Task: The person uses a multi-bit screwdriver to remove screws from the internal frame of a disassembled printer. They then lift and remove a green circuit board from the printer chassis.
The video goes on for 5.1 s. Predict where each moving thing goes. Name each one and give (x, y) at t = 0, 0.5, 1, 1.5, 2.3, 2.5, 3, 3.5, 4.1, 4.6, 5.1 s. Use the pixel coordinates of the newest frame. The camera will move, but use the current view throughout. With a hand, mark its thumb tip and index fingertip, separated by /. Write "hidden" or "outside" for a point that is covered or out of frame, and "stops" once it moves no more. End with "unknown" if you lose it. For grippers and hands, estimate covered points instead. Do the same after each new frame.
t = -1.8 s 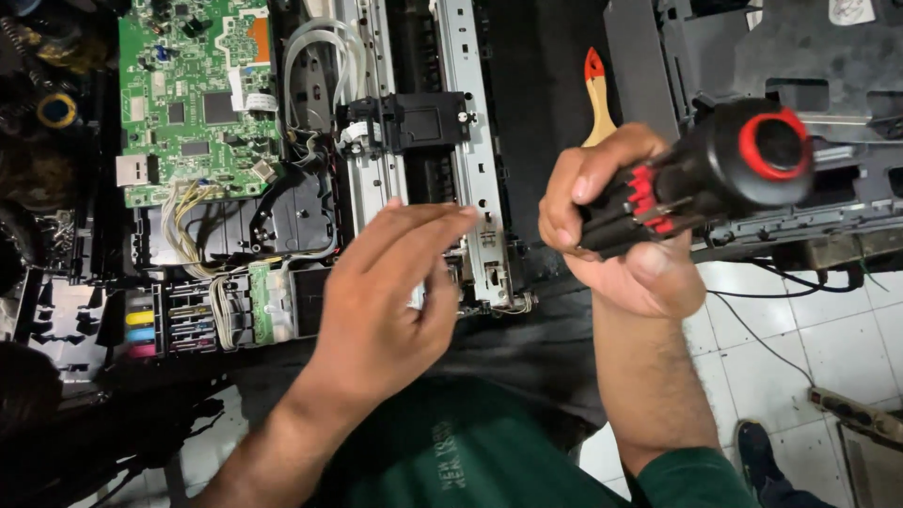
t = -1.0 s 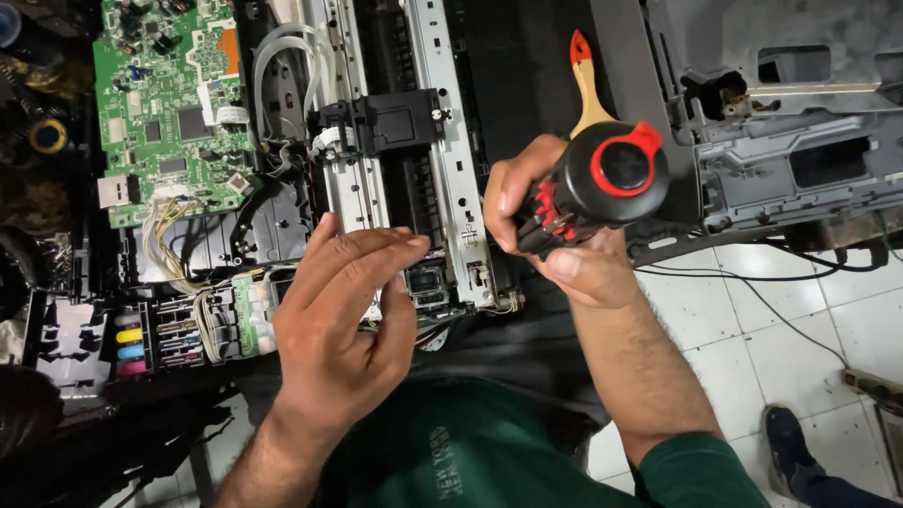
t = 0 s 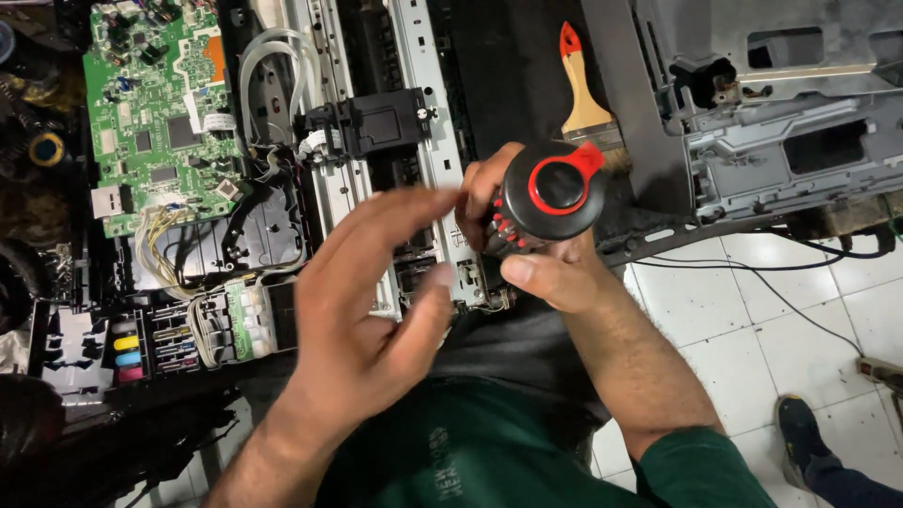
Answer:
black and red multi-bit screwdriver: (543, 200) (522, 196) (533, 155) (534, 197) (509, 204) (506, 196) (502, 193) (519, 205) (525, 210) (510, 206) (507, 268)
left hand: (450, 266)/(450, 200) (578, 262)/(558, 178) (554, 218)/(566, 166) (543, 233)/(519, 225) (542, 258)/(548, 237) (549, 251)/(548, 233) (533, 233)/(528, 228) (545, 241)/(538, 224) (543, 249)/(536, 238) (532, 255)/(523, 232) (536, 274)/(561, 235)
right hand: (505, 259)/(476, 209) (511, 273)/(519, 240) (556, 226)/(551, 71) (469, 190)/(572, 168) (488, 251)/(475, 157) (482, 246)/(477, 162) (463, 227)/(476, 144) (446, 242)/(498, 157) (452, 244)/(542, 165) (456, 260)/(505, 159) (501, 281)/(478, 218)

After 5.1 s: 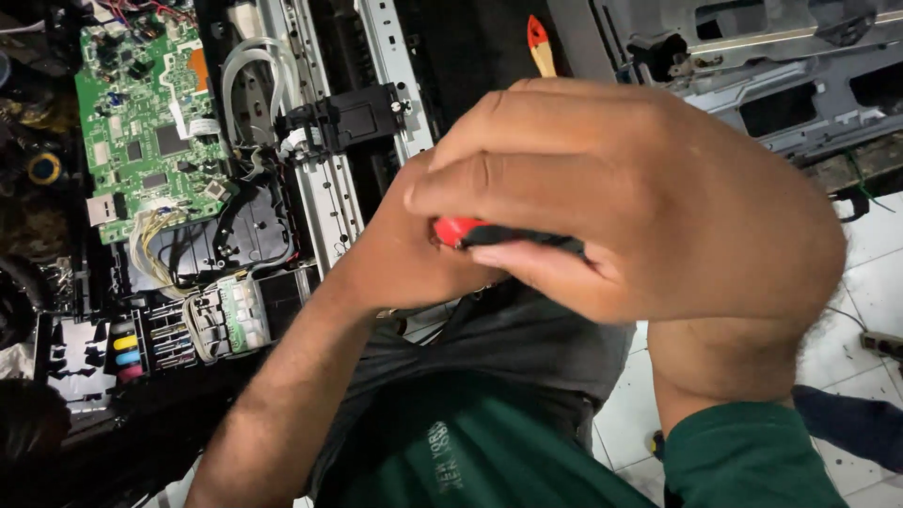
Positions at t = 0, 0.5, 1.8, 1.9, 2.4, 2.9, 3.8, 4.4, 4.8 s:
black and red multi-bit screwdriver: (466, 231) (480, 168) (470, 154) (451, 178) (449, 208) (468, 221) (481, 163) (456, 194) (479, 152)
left hand: (501, 241)/(519, 201) (495, 230)/(488, 169) (501, 223)/(493, 173) (501, 230)/(495, 201) (473, 238)/(483, 227) (477, 230)/(495, 203) (508, 221)/(512, 166) (489, 225)/(491, 205) (500, 220)/(497, 197)
right hand: (456, 238)/(423, 175) (413, 213)/(504, 146) (455, 216)/(423, 162) (470, 210)/(421, 173) (461, 202)/(433, 168) (469, 235)/(421, 178) (451, 192)/(502, 133) (465, 208)/(430, 173) (456, 227)/(460, 148)

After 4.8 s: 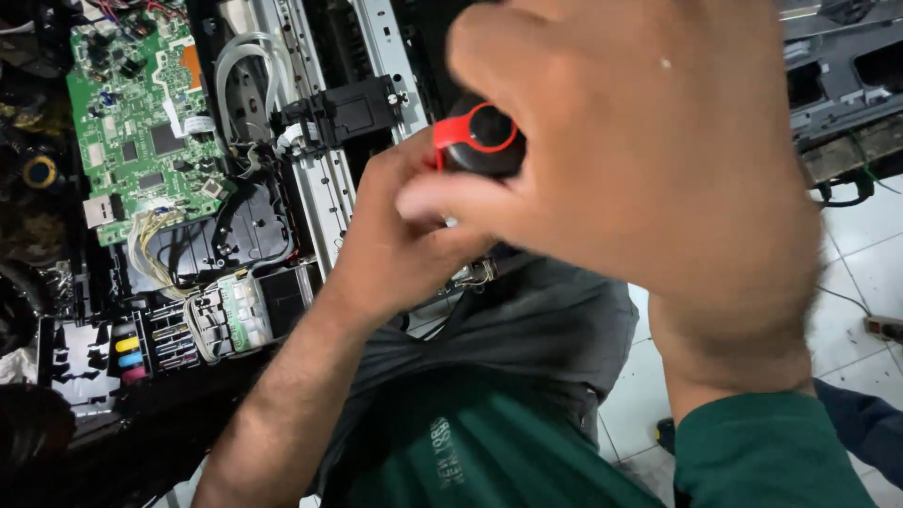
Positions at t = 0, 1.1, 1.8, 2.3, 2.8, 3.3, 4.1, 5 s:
black and red multi-bit screwdriver: (480, 141) (464, 167) (475, 171) (468, 131) (486, 175) (454, 186) (449, 171) outside
left hand: (502, 211)/(499, 187) (483, 215)/(471, 218) (482, 221)/(483, 219) (505, 199)/(503, 163) (493, 211)/(489, 213) (492, 224)/(486, 209) (492, 217)/(495, 204) (232, 476)/(196, 466)
right hand: (458, 219)/(460, 137) (421, 204)/(514, 154) (486, 217)/(440, 139) (448, 205)/(486, 109) (467, 215)/(534, 156) (449, 200)/(502, 161) (464, 203)/(477, 152) outside

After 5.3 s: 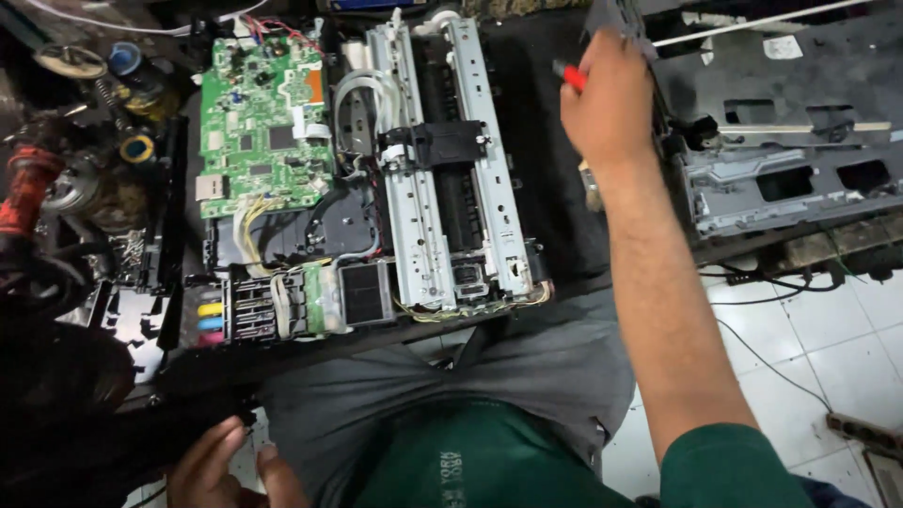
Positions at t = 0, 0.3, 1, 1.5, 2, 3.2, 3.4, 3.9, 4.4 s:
black and red multi-bit screwdriver: (571, 76) (569, 114) (565, 119) (586, 145) stops
printer chassis with green circuit board: (361, 172) (361, 172) (367, 185) (366, 186) (372, 183) (378, 186) (367, 183) (369, 190) (376, 213)
left hand: (264, 447)/(234, 431) (273, 434)/(202, 413) (275, 356)/(254, 349) (267, 350)/(264, 334) (275, 349)/(277, 340) (262, 340)/(281, 323) (242, 337)/(254, 314) (270, 377)/(282, 353) (260, 343)/(264, 357)
right hand: (575, 86)/(593, 70) (568, 138)/(584, 110) (559, 154)/(578, 110) (501, 243)/(502, 217) (368, 234)/(362, 211) (514, 296)/(560, 238) (490, 302)/(555, 244) (533, 270)/(588, 213) (585, 312)/(622, 257)

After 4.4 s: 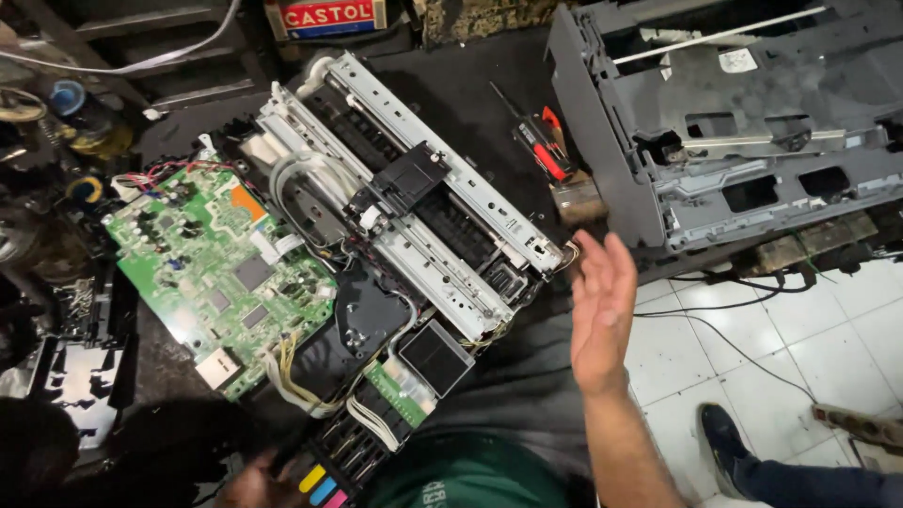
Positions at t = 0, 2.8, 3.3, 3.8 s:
printer chassis with green circuit board: (339, 271) (383, 249) (381, 255) (461, 253)
left hand: (274, 450)/(283, 461) (304, 407)/(310, 435) (312, 409)/(296, 424) (136, 424)/(126, 397)

